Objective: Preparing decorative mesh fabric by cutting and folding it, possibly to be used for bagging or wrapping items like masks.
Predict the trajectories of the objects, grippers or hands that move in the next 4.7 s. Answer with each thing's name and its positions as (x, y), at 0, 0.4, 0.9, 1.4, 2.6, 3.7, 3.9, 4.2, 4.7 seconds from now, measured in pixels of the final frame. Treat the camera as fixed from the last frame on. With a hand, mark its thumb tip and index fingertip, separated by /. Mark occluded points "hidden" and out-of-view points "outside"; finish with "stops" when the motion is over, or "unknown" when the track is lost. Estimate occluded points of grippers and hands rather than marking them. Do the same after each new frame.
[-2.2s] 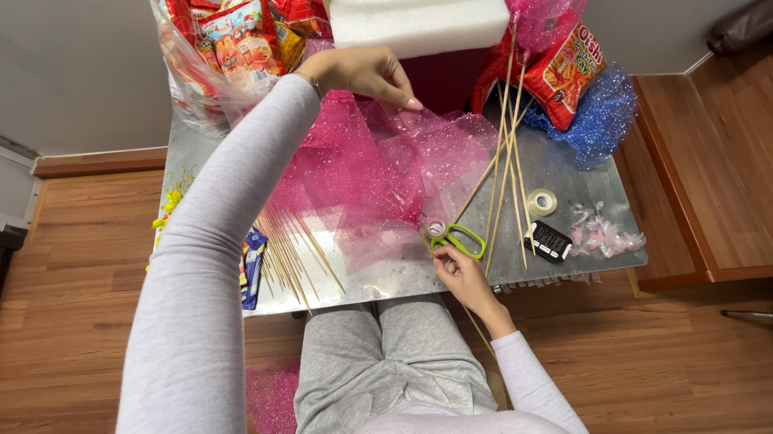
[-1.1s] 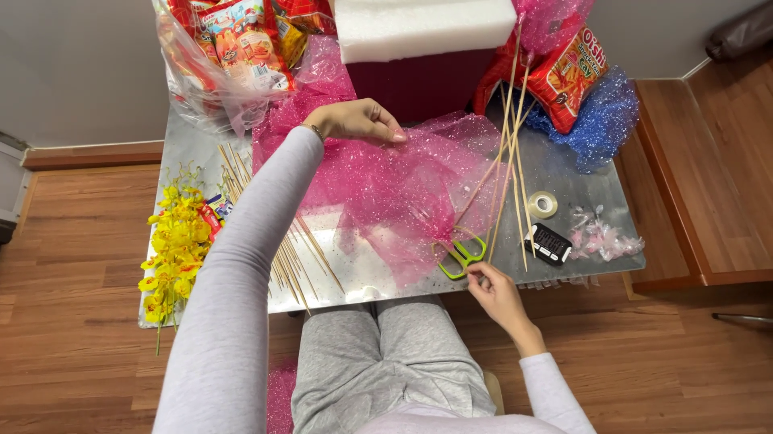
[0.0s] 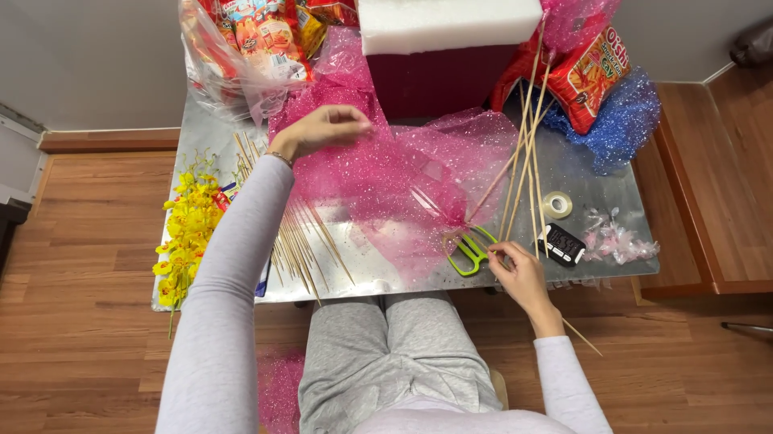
pink glitter mesh fan on a wooden skewer: (417, 193) (420, 192) (430, 182) (523, 120) outside (565, 19) stops
blue glitter mesh sheet: (623, 123) (623, 123) (623, 123) (623, 123) (623, 123) (623, 123) (651, 142) (656, 150) (679, 150)
red Oishi snack bag: (591, 76) (591, 76) (591, 76) (591, 76) (591, 76) (591, 76) (591, 76) (612, 91) (624, 87)
left hand: (370, 129)/(372, 123) (374, 129)/(377, 114) (380, 121)/(378, 118) (447, 209)/(442, 198) (521, 134)/(518, 134) (593, 161)/(569, 172) (593, 153)/(573, 168) (581, 148)/(564, 160) (581, 119)/(569, 143)
right hand: (491, 257)/(489, 251) (492, 257)/(490, 252) (495, 256)/(492, 251) (528, 229)/(527, 224) (549, 52)/(549, 54) (617, 152)/(621, 162) (645, 155)/(651, 160) (676, 167)/(676, 175) (730, 176)/(723, 180)

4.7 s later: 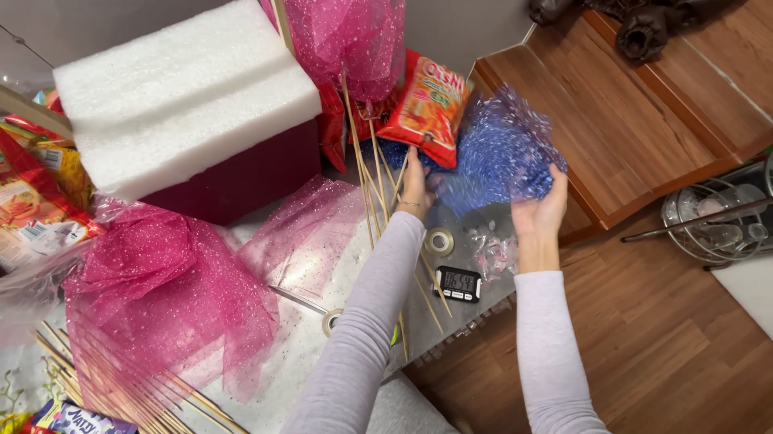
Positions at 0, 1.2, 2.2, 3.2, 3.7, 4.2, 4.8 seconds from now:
blue glitter mesh sheet: (501, 157) (273, 310) (260, 344) (242, 381) (261, 371) (274, 374) (274, 375)
red Oishi snack bag: (428, 106) (321, 232) stops
left hand: (410, 144)/(415, 161) (272, 331)/(287, 321) (268, 371)/(271, 368) outside/(206, 394) (282, 375)/(281, 366) (299, 377)/(293, 375) (301, 373)/(303, 370)
right hand: (554, 161)/(550, 164) (340, 282)/(349, 272) (391, 320)/(343, 326) (296, 371)/(274, 356) (309, 360)/(306, 348) (302, 371)/(315, 346) (293, 384)/(309, 353)

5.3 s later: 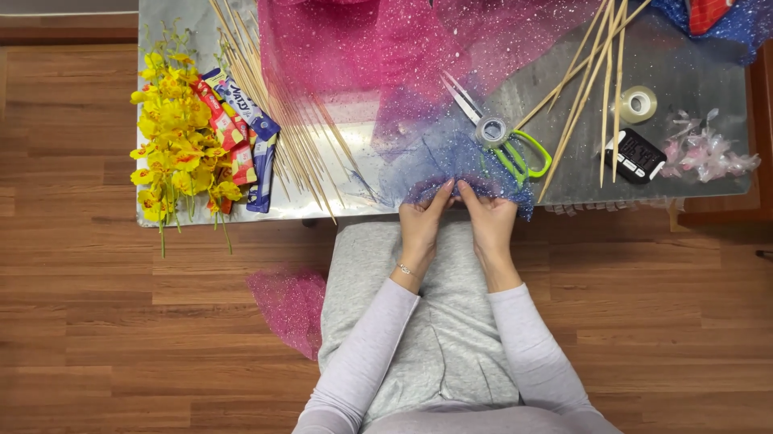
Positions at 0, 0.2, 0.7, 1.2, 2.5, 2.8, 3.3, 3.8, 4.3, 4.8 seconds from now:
right hand: (456, 183)/(470, 174) (451, 184)/(465, 174) (448, 186)/(464, 172) (456, 190)/(477, 175) (449, 190)/(460, 179) (441, 183)/(456, 193) (447, 189)/(464, 184) (461, 183)/(464, 183) (443, 195)/(464, 186) (452, 187)/(462, 203)

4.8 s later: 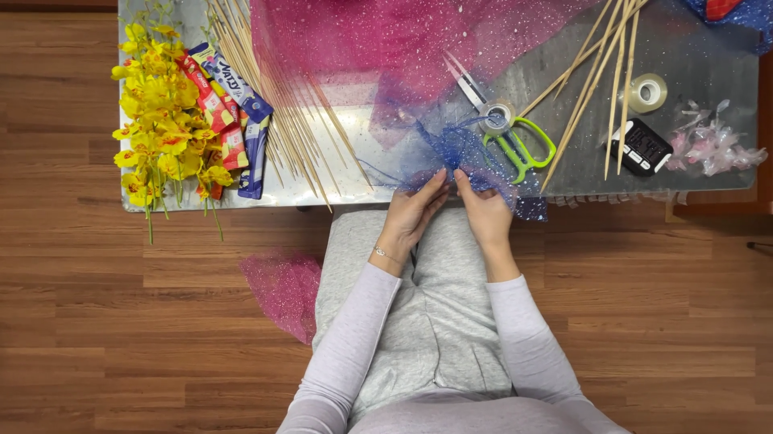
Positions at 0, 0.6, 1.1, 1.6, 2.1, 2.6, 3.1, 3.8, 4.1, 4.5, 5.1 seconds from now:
right hand: (451, 174)/(461, 190) (447, 169)/(451, 188) (447, 178)/(453, 191) (456, 170)/(468, 169) (436, 176)/(451, 173) (450, 174)/(468, 168) (450, 172)/(465, 169) (443, 175)/(454, 178) (458, 171)/(464, 183) (447, 176)/(456, 184) (446, 166)/(464, 169)

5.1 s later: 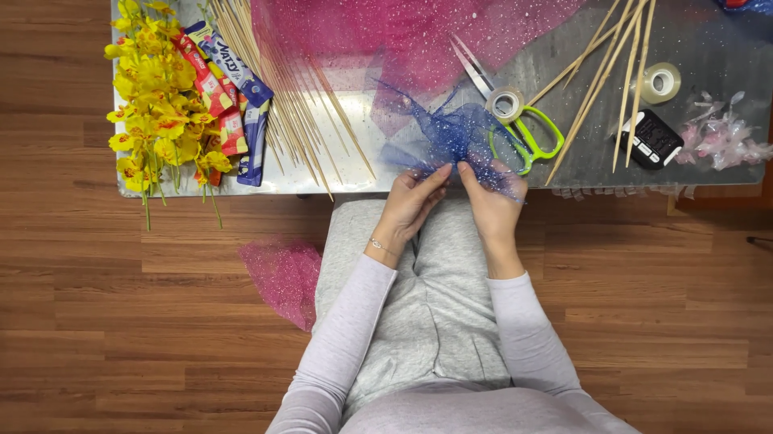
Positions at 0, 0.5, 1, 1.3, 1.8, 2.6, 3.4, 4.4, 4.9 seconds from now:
blue glitter mesh sheet: (452, 139) (446, 146) (446, 170) (445, 176) (441, 168) (439, 172) (420, 154) (436, 132) (430, 132)
left hand: (449, 167)/(442, 170) (449, 170)/(442, 166) (438, 189)/(436, 175) (434, 207)/(435, 199) (423, 210)/(425, 203) (412, 204)/(418, 187) (403, 192)/(404, 173) (440, 160)/(444, 163) (435, 162)/(431, 162)
right hand: (449, 156)/(468, 159) (443, 164)/(452, 168) (508, 114)/(489, 106) (479, 107)/(488, 93) (453, 114)/(457, 98) (470, 110)/(464, 98) (479, 88)/(479, 50) (459, 160)/(472, 160) (449, 160)/(466, 152)

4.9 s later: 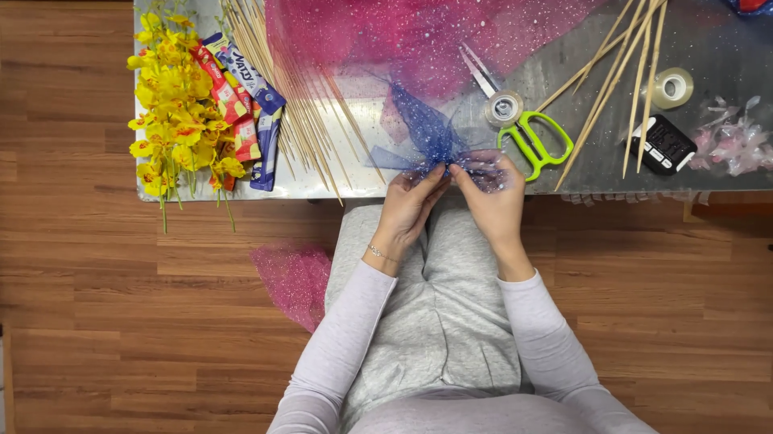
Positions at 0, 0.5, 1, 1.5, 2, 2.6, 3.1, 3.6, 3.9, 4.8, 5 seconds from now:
blue glitter mesh sheet: (435, 137) (434, 138) (432, 135) (440, 137) (443, 136) (440, 132) (430, 139) (454, 163) (450, 169) (462, 167) (444, 158)
left hand: (439, 167)/(436, 167) (442, 167)/(436, 173) (442, 166)/(434, 170) (440, 166)/(431, 164) (441, 170)/(424, 168) (441, 163)/(429, 158) (440, 168)/(437, 164) (433, 204)/(438, 206) (428, 202)/(433, 209) (421, 192)/(426, 177) (416, 184)/(416, 165)
right hand: (453, 165)/(470, 157) (454, 160)/(467, 160) (442, 172)/(456, 165) (449, 161)/(461, 158) (449, 167)/(461, 166) (444, 171)/(453, 169) (461, 170)/(469, 165) (479, 102)/(472, 89) (476, 117)/(477, 92) (508, 96)/(504, 88) (536, 90)/(527, 56)

